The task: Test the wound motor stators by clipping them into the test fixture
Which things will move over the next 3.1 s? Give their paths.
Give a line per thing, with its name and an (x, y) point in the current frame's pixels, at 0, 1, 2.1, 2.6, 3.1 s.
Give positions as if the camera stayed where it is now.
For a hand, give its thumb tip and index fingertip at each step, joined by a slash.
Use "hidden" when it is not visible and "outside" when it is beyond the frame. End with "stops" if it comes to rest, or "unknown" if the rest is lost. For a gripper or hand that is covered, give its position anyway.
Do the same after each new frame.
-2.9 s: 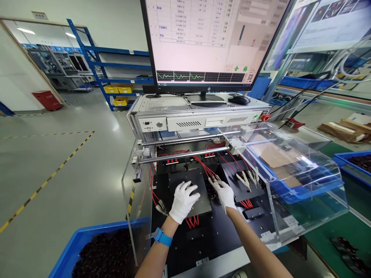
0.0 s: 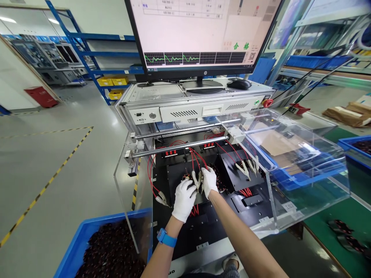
white test clip with red leads: (162, 199) (172, 196) (174, 188) stops
left hand: (194, 191)/(197, 188) (168, 191)/(167, 185) (168, 183)/(163, 183) outside/(178, 259) (130, 246)/(126, 228)
right hand: (202, 168)/(203, 166) (186, 190)/(181, 190) (184, 192)/(182, 195) (199, 206)/(195, 201) (206, 247)/(198, 242)

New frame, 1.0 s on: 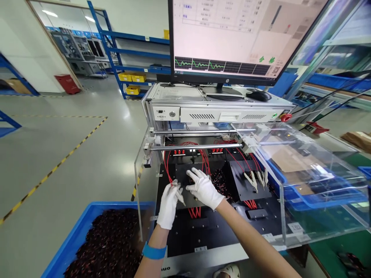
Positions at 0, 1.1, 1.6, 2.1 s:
left hand: (176, 188)/(175, 183) (177, 180)/(171, 180) outside/(178, 256) (129, 236)/(128, 218)
right hand: (192, 191)/(187, 189) (190, 192)/(187, 195) (203, 209)/(200, 203) (203, 252)/(196, 245)

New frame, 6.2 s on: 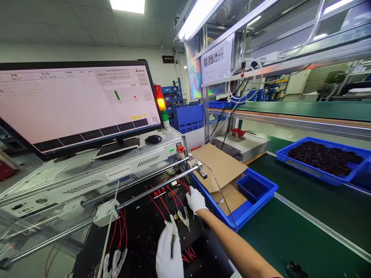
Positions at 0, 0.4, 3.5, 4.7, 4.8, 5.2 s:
copper-wound motor stator: hidden (165, 218) (178, 218) stops
white test clip with red leads: (184, 219) (184, 219) (184, 219) (189, 204) (186, 204) (182, 209)
left hand: (171, 232)/(162, 222) (170, 211)/(157, 210) (169, 229)/(168, 225) (186, 225)/(186, 223) stops
right hand: (188, 194)/(189, 188) (184, 197)/(188, 184) (175, 227)/(172, 227) (184, 206)/(184, 198) (181, 206)/(180, 199) (178, 198)/(181, 199)

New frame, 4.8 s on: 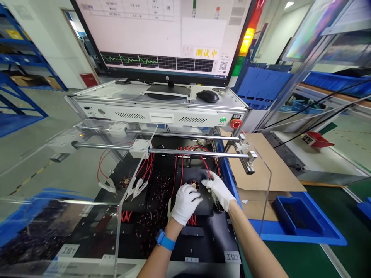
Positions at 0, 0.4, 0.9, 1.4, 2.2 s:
white test clip with red leads: (211, 184) (206, 186) (207, 187) (203, 189) (203, 189)
left hand: (200, 198)/(201, 196) (200, 195)/(201, 196) (200, 194)/(201, 195) (199, 195)/(200, 195) (189, 199)/(194, 192)
right hand: (203, 180)/(204, 173) (203, 172)/(204, 174) (203, 171)/(205, 173) (216, 178)/(216, 172) (217, 173)/(218, 166)

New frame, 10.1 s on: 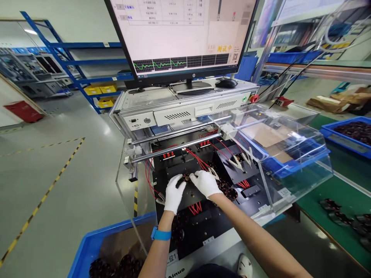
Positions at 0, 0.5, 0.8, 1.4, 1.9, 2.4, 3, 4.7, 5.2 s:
white test clip with red leads: (210, 176) (209, 176) (209, 177) (209, 177) (209, 177) (208, 171) (201, 178) (198, 174) (196, 171)
white test clip with red leads: (214, 174) (214, 174) (214, 174) (214, 174) (214, 174) (213, 170) (206, 177) stops
left hand: (183, 182)/(182, 176) (185, 180)/(183, 174) (185, 186)/(182, 173) (185, 181)/(184, 173) (190, 182)/(183, 170) (195, 186)/(198, 184) (197, 186)/(199, 186) (196, 184)/(197, 183) (196, 183)/(196, 181)
right hand: (190, 175)/(195, 181) (208, 172)/(207, 177) (190, 183)/(195, 190) (182, 179)/(185, 181) (193, 187)/(191, 188) (206, 170)/(206, 163) (198, 175)/(204, 170) (195, 160)/(197, 164) (204, 163)/(201, 167)

